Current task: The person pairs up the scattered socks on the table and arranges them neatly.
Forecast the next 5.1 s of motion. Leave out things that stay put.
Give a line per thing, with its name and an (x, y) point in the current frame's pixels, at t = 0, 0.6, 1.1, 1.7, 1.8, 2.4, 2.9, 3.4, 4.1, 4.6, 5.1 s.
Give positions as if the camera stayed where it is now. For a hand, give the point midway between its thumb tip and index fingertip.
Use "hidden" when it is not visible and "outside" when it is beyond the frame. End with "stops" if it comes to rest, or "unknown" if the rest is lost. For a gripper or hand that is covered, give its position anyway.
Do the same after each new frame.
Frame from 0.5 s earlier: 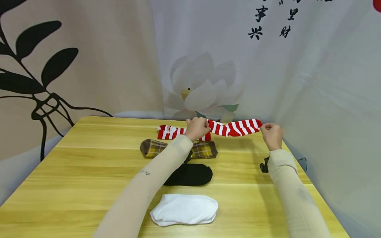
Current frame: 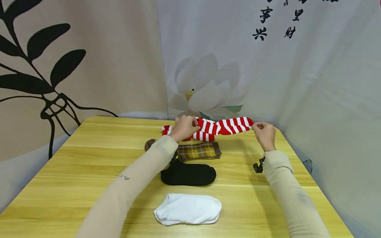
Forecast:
red and white striped sock: (224, 127) (205, 127) (192, 128) (189, 130) (189, 130) (189, 132) stops
left hand: (195, 128) (175, 127) (163, 128) (161, 129) (161, 130) (162, 131) (162, 133) (159, 134) (156, 133) (157, 137) (164, 149)
right hand: (250, 126) (230, 125) (216, 126) (212, 130) (211, 130) (210, 133) (210, 135) (210, 136) (213, 134) (212, 140) (209, 151)

